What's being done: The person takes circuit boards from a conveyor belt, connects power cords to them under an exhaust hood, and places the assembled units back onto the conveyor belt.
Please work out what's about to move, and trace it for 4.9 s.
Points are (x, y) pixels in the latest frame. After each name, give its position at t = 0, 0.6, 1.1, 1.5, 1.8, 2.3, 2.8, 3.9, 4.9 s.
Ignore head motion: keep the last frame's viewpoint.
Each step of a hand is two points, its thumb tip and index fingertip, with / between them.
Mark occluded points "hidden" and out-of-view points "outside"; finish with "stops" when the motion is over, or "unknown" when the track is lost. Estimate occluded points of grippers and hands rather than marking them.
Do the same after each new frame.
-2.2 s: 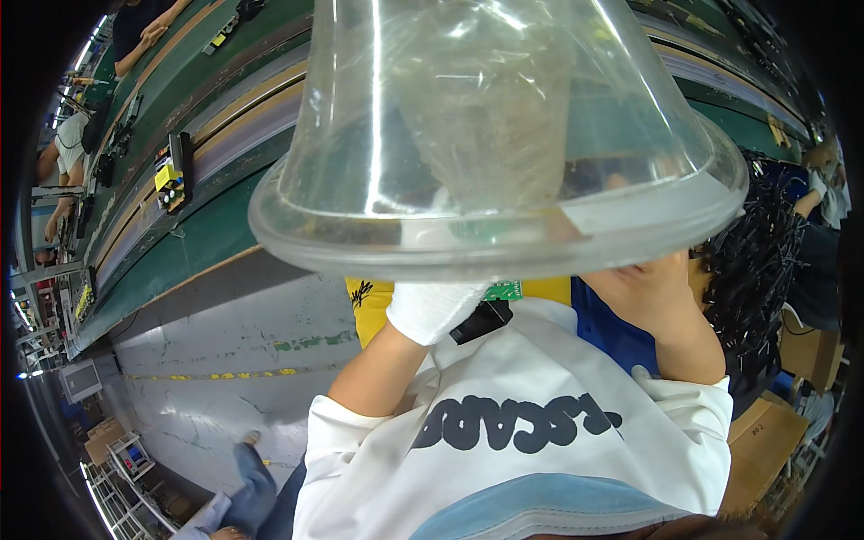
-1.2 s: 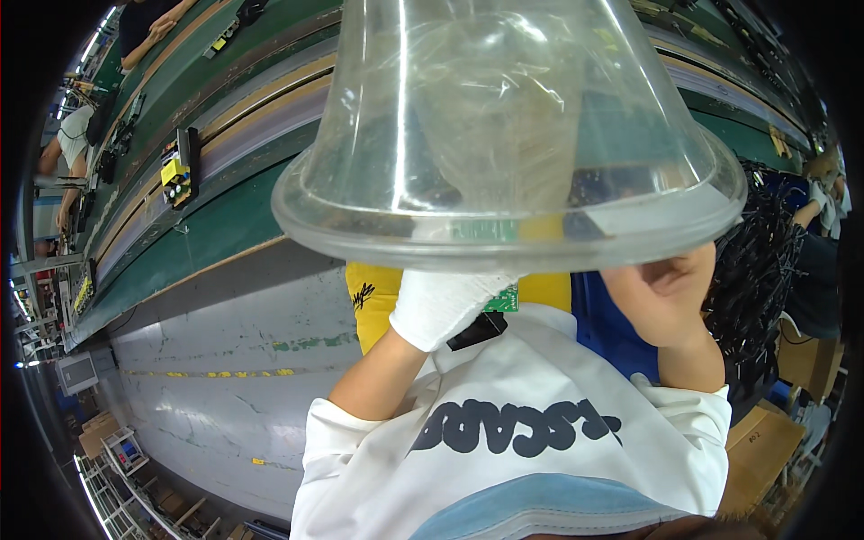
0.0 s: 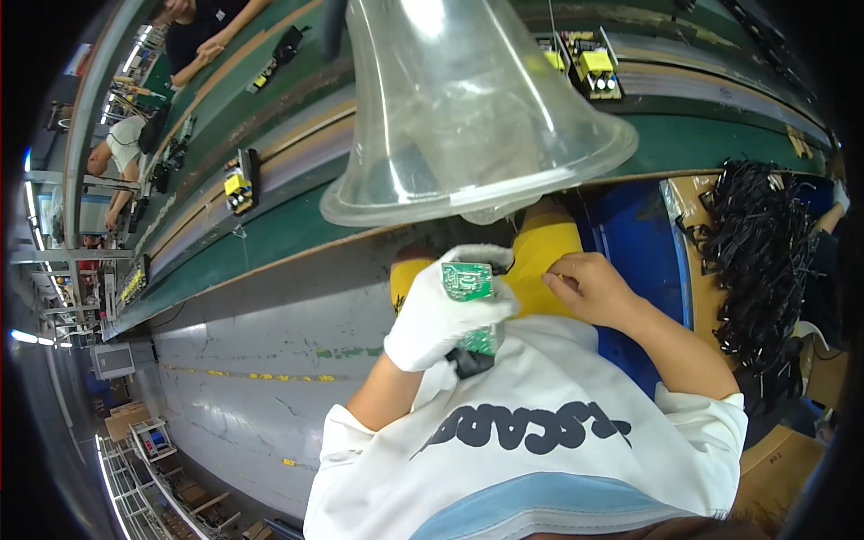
green circuit board with black plug and cord: (470, 294) (185, 36) (337, 23) (317, 26) stops
circuit board with yellow transformer and black plug: (239, 185) (239, 185) (239, 185) (237, 179) (235, 176) (255, 170) (519, 300) (476, 286) (502, 295)
left hand: (512, 308)/(500, 257) (193, 44)/(195, 27) (336, 37)/(335, 24) (304, 79)/(268, 57) (273, 167)/(223, 170) (288, 164)/(252, 150) (522, 337)/(507, 287) (430, 286)/(440, 245) (475, 282)/(493, 250)
right hand: (551, 280)/(556, 282) (558, 277)/(560, 275) (566, 266)/(567, 264) (560, 277)/(562, 274) (559, 279)/(559, 276) (549, 281)/(550, 280) (538, 329)/(525, 276) (745, 200)/(754, 210) (831, 238)/(822, 216)

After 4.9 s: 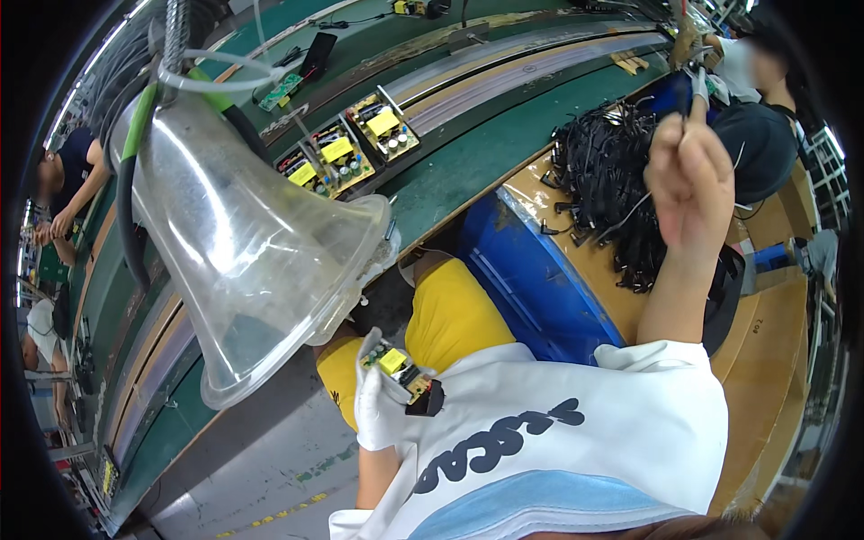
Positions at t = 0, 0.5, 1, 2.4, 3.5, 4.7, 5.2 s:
circuit board with yellow transformer and black plug: (398, 371) (421, 389) (442, 398) (434, 372) (425, 368) (419, 365) (415, 372)
bundled black power cord: hidden (438, 345) hidden (432, 376) (438, 382) (460, 380) (451, 363)
left hand: (372, 370)/(377, 333) (401, 411)/(396, 352) (420, 421)/(409, 354) (421, 383)/(395, 342) (417, 388)/(392, 340) (425, 378)/(392, 351) (427, 381)/(397, 346)
right hand: (681, 140)/(660, 128) (447, 353)/(458, 354) (442, 363)/(448, 358) (441, 370)/(452, 394) (436, 363)/(436, 370) (439, 370)/(452, 377) (441, 360)/(448, 363)

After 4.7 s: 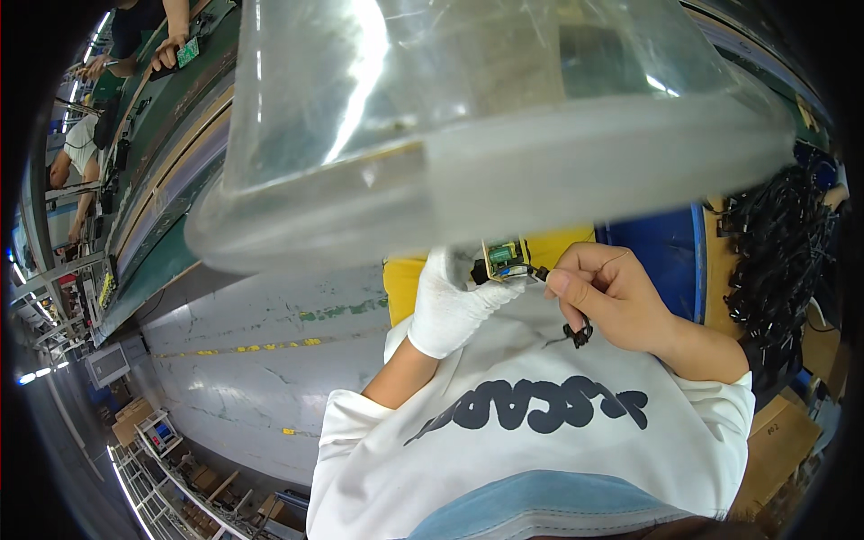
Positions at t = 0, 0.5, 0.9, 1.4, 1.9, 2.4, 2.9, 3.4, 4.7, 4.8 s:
circuit board with yellow transformer and black plug: (504, 259) (495, 265) (483, 324) (492, 254) (490, 253) (486, 256) (487, 209) (490, 215) (500, 216) (501, 216)
bundled black power cord: (567, 308) (563, 281) (551, 302) (537, 253) (532, 248) (531, 249) (531, 202) hidden hidden hidden
left hand: (521, 282)/(496, 231) (522, 287)/(503, 228) (514, 290)/(527, 246) (514, 270)/(529, 240) (513, 279)/(528, 243) (529, 254)/(533, 221) (540, 211)/(529, 182) (541, 211)/(533, 187) (535, 226)/(531, 203) (536, 227)/(531, 206)
right hand: (552, 283)/(558, 298) (556, 272)/(557, 279) (554, 272)/(545, 275) (554, 266)/(548, 269) (553, 268)/(545, 271) (586, 229)/(563, 220) (588, 215)/(596, 207) (566, 202)/(575, 193) (602, 214)/(601, 205) (602, 212)/(598, 202)

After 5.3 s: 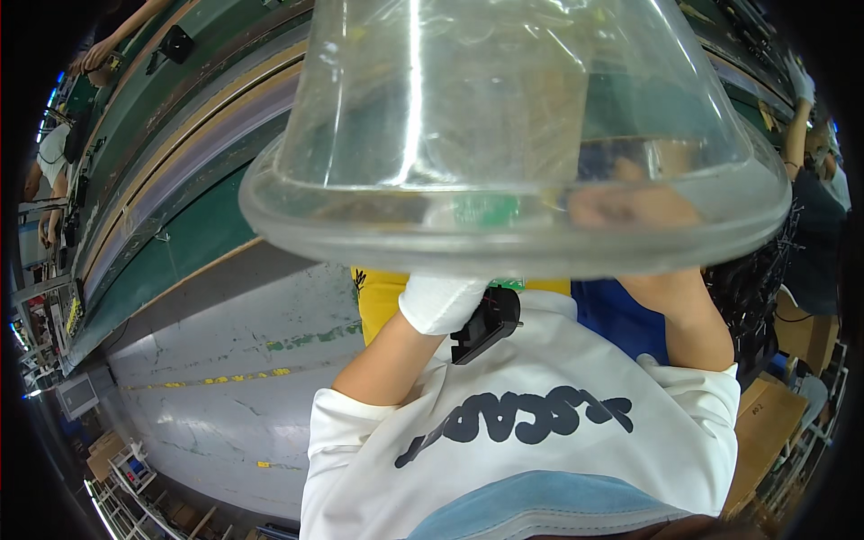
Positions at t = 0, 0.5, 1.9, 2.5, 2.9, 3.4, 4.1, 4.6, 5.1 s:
circuit board with yellow transformer and black plug: (489, 236) (488, 234) (462, 254) (315, 332) hidden (207, 35) (174, 22) stops
circuit board with yellow transformer and black plug: hidden hidden hidden (594, 18) (594, 18) (594, 18) (594, 18) (490, 35) (289, 88)
row of circuit boards with yellow transformers: hidden hidden hidden (548, 0) (548, 0) (548, 0) (548, 0) (284, 65) (162, 165)
bundled black power cord: hidden hidden (497, 221) (398, 258) (267, 66) outside stops
left hand: (523, 233)/(513, 209) (524, 228)/(514, 208) (513, 255)/(498, 223) (321, 338)/(318, 262) unknown
right hand: (583, 220)/(581, 209) (584, 217)/(581, 205) (566, 275)/(561, 264) (522, 270)/(520, 311) (527, 280)/(526, 287) (538, 253)/(526, 243) (522, 260)/(521, 260) (522, 263)/(521, 262) (527, 275)/(527, 273)

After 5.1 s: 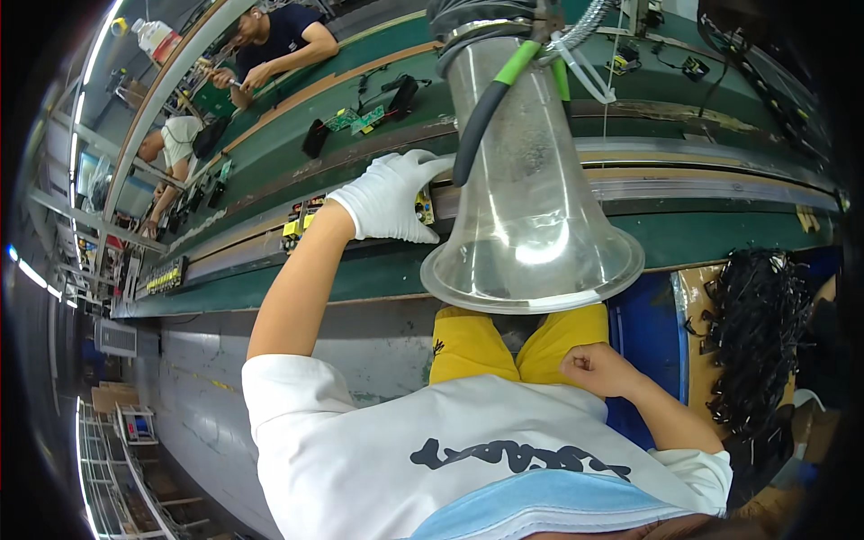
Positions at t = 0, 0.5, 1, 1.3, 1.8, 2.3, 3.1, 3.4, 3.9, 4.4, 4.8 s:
circuit board with yellow transformer and black plug: (423, 205) (331, 322) (543, 377) (541, 350) (538, 339) (540, 339) (506, 338) (507, 346) (513, 354) (523, 360) (522, 352)
row of circuit boards with yellow transformers: (317, 220) (337, 217) stops
bundled black power cord: hidden hidden hidden hidden hidden hidden hidden hidden (761, 271) (689, 335) (597, 343)
left hand: (431, 236)/(454, 167) (361, 353)/(327, 259) (551, 421)/(567, 345) (555, 376)/(542, 337) (540, 367)/(533, 334) (540, 366)/(529, 332) (502, 351)/(489, 308) (495, 351)/(503, 308) (500, 356)/(515, 325) (508, 361)/(528, 333) (527, 367)/(531, 322)
right hand: (565, 372)/(565, 372) (551, 385)/(551, 393) (545, 375)/(540, 355) (546, 380)/(553, 333) (541, 369)/(555, 323) (542, 370)/(558, 324) (573, 370)/(578, 350) (748, 260)/(759, 262) (766, 259)/(766, 256) (711, 314)/(704, 304) (592, 345)/(597, 339)

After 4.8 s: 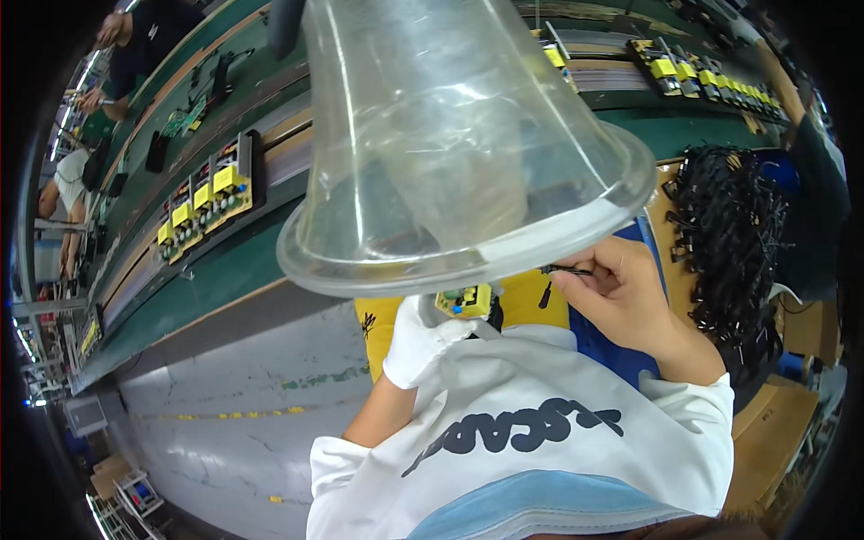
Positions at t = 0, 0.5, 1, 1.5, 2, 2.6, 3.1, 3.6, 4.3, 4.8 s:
circuit board with yellow transformer and black plug: (466, 302) (477, 316) (477, 321) (469, 312) (467, 336) (475, 328) (468, 311) (479, 270) (475, 275) (475, 268)
bundled black power cord: (562, 274) (537, 314) (532, 334) (527, 345) (527, 327) (515, 319) (510, 303) hidden hidden hidden
left hand: (479, 322)/(467, 263) (494, 326)/(477, 267) (496, 336)/(482, 272) (493, 324)/(469, 265) (490, 329)/(464, 269) (485, 321)/(505, 270) (500, 296)/(501, 273) (507, 274)/(497, 246) (515, 266)/(505, 243) (503, 274)/(500, 254)
right hand: (555, 278)/(559, 269) (540, 314)/(542, 307) (534, 314)/(536, 311) (526, 295)/(522, 312) (527, 282)/(525, 298) (519, 285)/(518, 289) (553, 247)/(525, 247) (557, 257)/(561, 249) (542, 255)/(548, 247) (530, 245)/(536, 237)

